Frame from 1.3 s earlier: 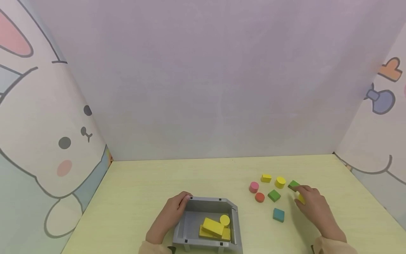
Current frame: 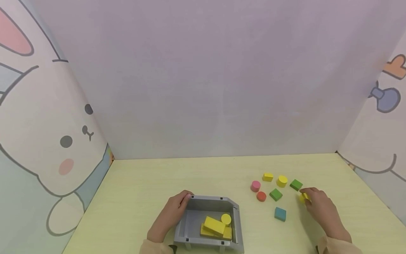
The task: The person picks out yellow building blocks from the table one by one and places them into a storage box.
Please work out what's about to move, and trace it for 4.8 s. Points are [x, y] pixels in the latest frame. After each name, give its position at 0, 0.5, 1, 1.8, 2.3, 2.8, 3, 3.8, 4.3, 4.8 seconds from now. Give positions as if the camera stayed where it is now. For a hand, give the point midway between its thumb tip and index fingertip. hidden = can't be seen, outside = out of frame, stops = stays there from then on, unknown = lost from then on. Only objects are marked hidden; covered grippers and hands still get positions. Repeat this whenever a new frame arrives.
yellow cylinder block: [304, 198] [302, 198] [293, 197] [273, 197] [261, 200] [247, 204] [242, 206] [221, 214] [215, 215] [214, 216]
right hand: [305, 196] [303, 196] [294, 194] [275, 195] [265, 198] [252, 202] [246, 204] [226, 212] [218, 213] [217, 213]

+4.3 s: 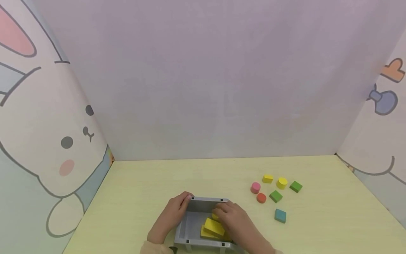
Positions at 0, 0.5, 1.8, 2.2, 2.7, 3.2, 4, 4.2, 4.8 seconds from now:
right hand: [218, 214] [217, 214] [219, 216] [221, 216] [225, 214] [234, 209] [252, 198] [257, 197] [264, 191]

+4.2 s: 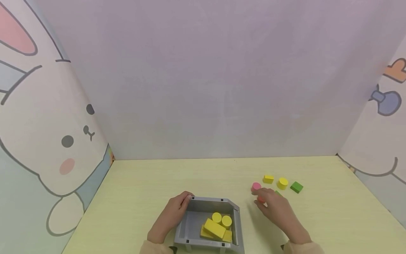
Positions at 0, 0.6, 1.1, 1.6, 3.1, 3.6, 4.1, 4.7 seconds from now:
right hand: [257, 197] [265, 191] [271, 190] [277, 187] [282, 183] stops

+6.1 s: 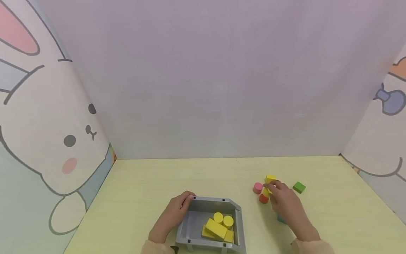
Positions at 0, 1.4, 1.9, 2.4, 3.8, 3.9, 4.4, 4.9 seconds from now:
yellow cylinder block: [267, 191] [243, 202] [232, 208] [221, 211] [206, 215] [206, 216] stops
right hand: [270, 189] [248, 199] [237, 206] [225, 211] [210, 212] [209, 213] [209, 216] [210, 217]

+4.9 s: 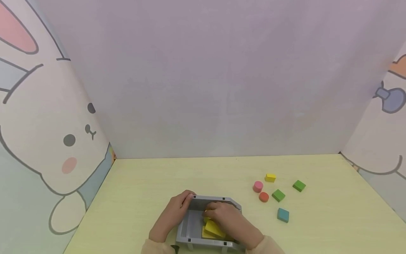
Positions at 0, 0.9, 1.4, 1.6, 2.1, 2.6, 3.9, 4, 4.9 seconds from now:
right hand: [210, 216] [212, 214] [216, 212] [218, 210] [227, 201] [235, 193] [259, 183] [260, 183] [267, 181]

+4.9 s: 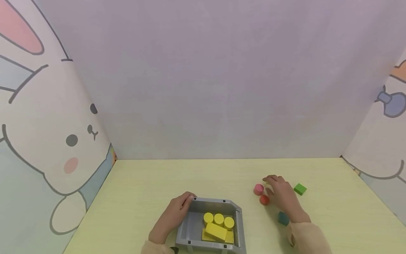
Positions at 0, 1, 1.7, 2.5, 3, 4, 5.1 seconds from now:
small yellow block: hidden [270, 181] [271, 182] [272, 185] [272, 184] [268, 183] [256, 186]
right hand: [268, 184] [271, 181] [273, 181] [274, 185] [274, 184] [271, 182] [259, 186]

